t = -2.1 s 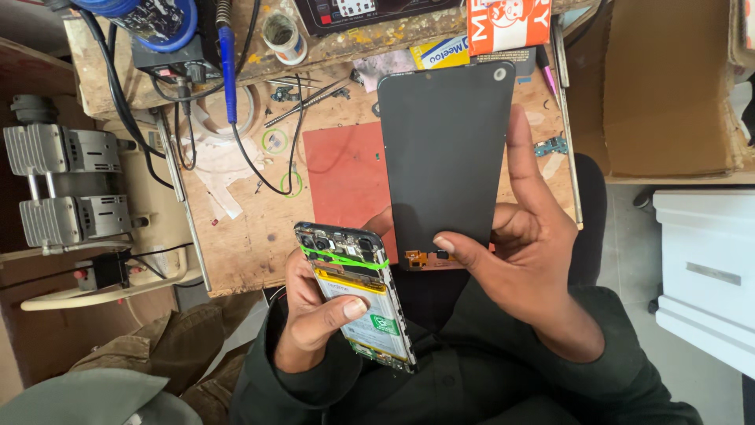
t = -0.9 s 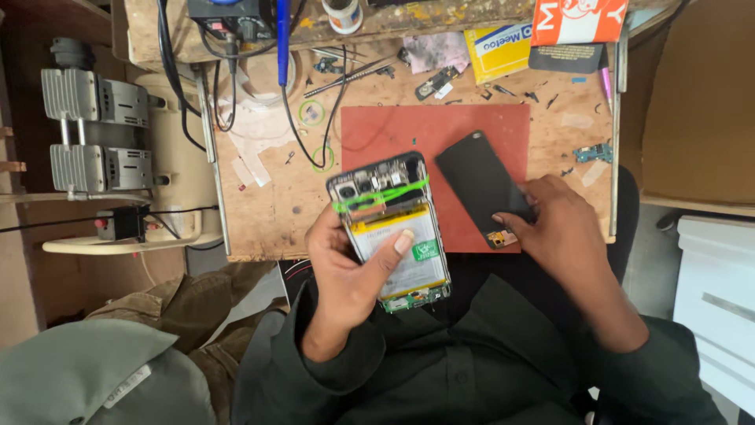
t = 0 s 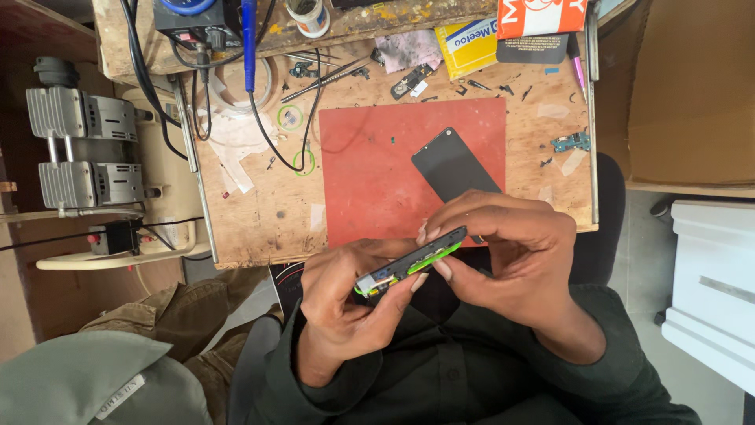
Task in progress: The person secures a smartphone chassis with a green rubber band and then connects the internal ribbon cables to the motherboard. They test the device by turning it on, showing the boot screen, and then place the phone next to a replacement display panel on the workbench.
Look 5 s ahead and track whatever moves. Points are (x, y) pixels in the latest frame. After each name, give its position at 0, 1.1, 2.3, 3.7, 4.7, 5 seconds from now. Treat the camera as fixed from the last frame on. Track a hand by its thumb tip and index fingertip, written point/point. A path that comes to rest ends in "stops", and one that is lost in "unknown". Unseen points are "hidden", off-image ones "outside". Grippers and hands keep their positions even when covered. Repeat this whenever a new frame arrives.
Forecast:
smartphone with green rubber band: (409, 262) (378, 256) (362, 241) (366, 250) (361, 249) (360, 249)
left hand: (418, 269)/(387, 270) (372, 251)/(368, 178) (381, 223)/(374, 209) (382, 236)/(377, 221) (378, 235)/(372, 219) (378, 236)/(371, 220)
right hand: (437, 262)/(441, 237) (418, 275)/(390, 267) (429, 240)/(415, 232) (412, 266)/(406, 259) stops

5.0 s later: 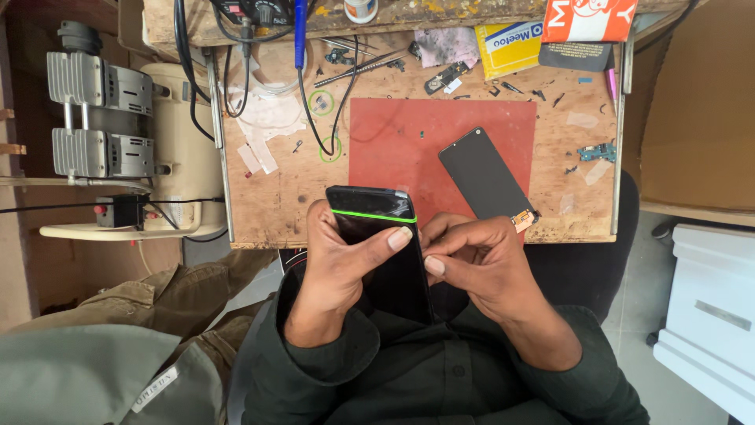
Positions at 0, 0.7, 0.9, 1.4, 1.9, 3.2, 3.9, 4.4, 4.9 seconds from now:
smartphone with green rubber band: (383, 246) (388, 245) (390, 244) (387, 245) (384, 211) (409, 222) (407, 220) (403, 218) (397, 212)
left hand: (405, 234)/(399, 217) (410, 233)/(405, 215) (413, 232)/(407, 215) (411, 232)/(403, 215) (395, 186)/(392, 167) (326, 208)/(439, 179) (327, 200)/(426, 168) (325, 187)/(434, 185) (332, 186)/(418, 163)
right hand: (432, 263)/(425, 255) (437, 264)/(432, 255) (438, 265)/(432, 256) (437, 264)/(431, 255) (416, 251)/(416, 234) (436, 275)/(432, 241) (434, 278)/(430, 239) (447, 271)/(433, 238) (438, 255)/(426, 224)

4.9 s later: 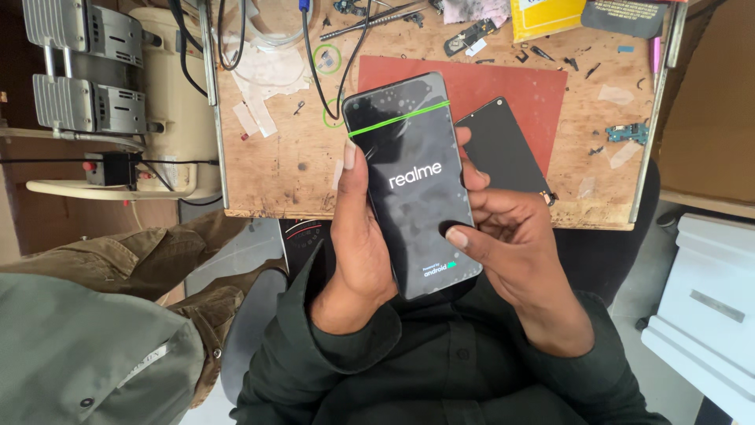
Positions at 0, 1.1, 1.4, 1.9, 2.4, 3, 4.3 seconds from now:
smartphone with green rubber band: (413, 185) (410, 191) (411, 188) (409, 191) (417, 196) (418, 201) (364, 187)
left hand: (342, 150)/(442, 128) (342, 138)/(446, 134) (342, 138)/(445, 131) (342, 139)/(445, 139) (350, 144)/(457, 136) (348, 148)/(469, 156) (276, 161)/(408, 141)
right hand: (455, 235)/(443, 200) (520, 255)/(450, 247) (489, 267)/(446, 244) (477, 258)/(441, 259) (472, 248)/(482, 276) (466, 277)/(506, 275) (461, 269)/(450, 265)

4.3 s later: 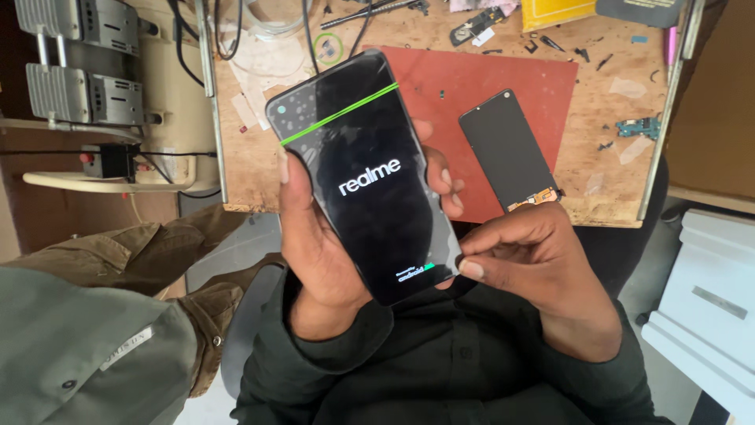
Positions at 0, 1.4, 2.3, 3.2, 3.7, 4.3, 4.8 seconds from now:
smartphone with green rubber band: (368, 179) (396, 188) (438, 216) (427, 216) (427, 218) (430, 225) (431, 233)
left hand: (278, 152)/(415, 133) (283, 166)/(440, 160) (348, 200)/(482, 185) (438, 178)/(437, 146) (437, 177)/(446, 141) (454, 197)/(446, 181) (478, 241)/(488, 251)
right hand: (467, 266)/(455, 260) (484, 268)/(469, 233) (471, 253)/(512, 261) (461, 243)/(470, 220) (462, 246)/(472, 224) (461, 253)/(471, 224) (467, 248)/(471, 219)

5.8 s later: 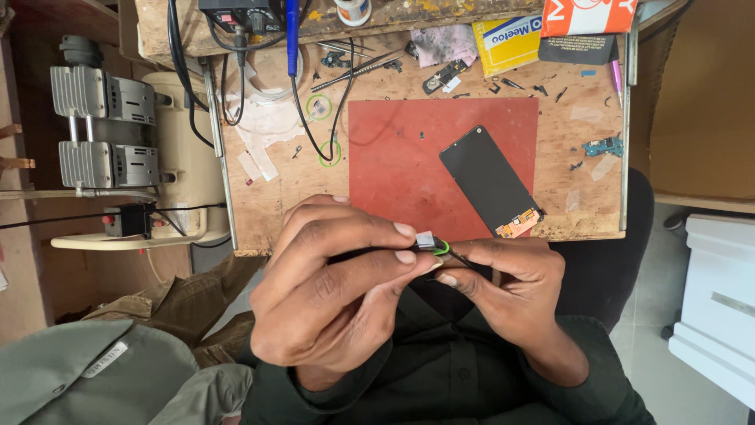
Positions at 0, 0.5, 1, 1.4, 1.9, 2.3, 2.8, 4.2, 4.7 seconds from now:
smartphone with green rubber band: (407, 254) (421, 245) (438, 241) (437, 244) (426, 240) (421, 230) (402, 237) (395, 216) (376, 243)
left hand: (425, 258)/(409, 246) (371, 248)/(340, 195) (401, 259)/(383, 218) (398, 256)/(383, 218) (393, 260)/(351, 198) (407, 254)/(390, 218) (413, 251)/(408, 228) (395, 222)/(389, 207) (328, 310)/(376, 205)
right hand: (444, 272)/(445, 244) (450, 268)/(451, 265) (464, 259)/(447, 242) (463, 263)/(447, 253) (459, 260)/(451, 244) (465, 249)/(453, 233) (459, 250)/(459, 212) (476, 268)/(460, 238) (428, 279)/(436, 257)

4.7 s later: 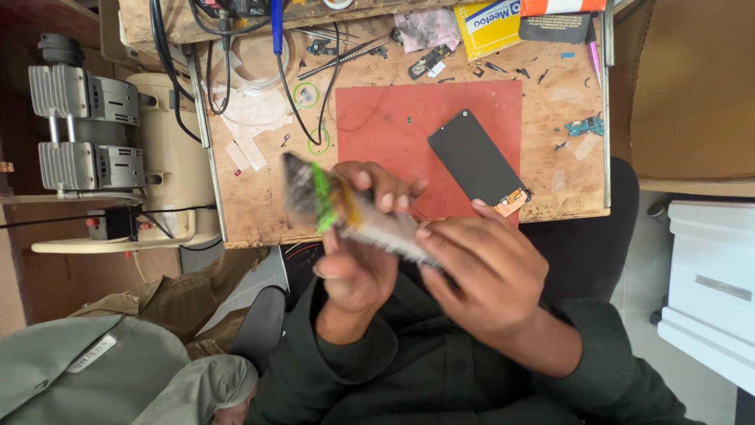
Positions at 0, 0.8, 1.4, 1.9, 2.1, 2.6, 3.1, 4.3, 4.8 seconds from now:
smartphone with green rubber band: (368, 218) (320, 240) (324, 246) (324, 245) (323, 246) (334, 241) (337, 237) (404, 180) (388, 178)
left hand: (323, 277)/(367, 181) (198, 272)/(320, 225) (217, 274)/(329, 230) (221, 280)/(332, 231) (218, 281)/(331, 231) (239, 248)/(339, 220) (245, 239)/(336, 210) (403, 208)/(398, 200) (389, 208)/(382, 195)
right hand: (421, 256)/(428, 231) (406, 316)/(425, 288) (414, 308)/(418, 294) (421, 294)/(410, 294) (413, 311)/(415, 294) (413, 328)/(416, 270) (414, 312)/(409, 253) (429, 214)/(425, 202) unknown

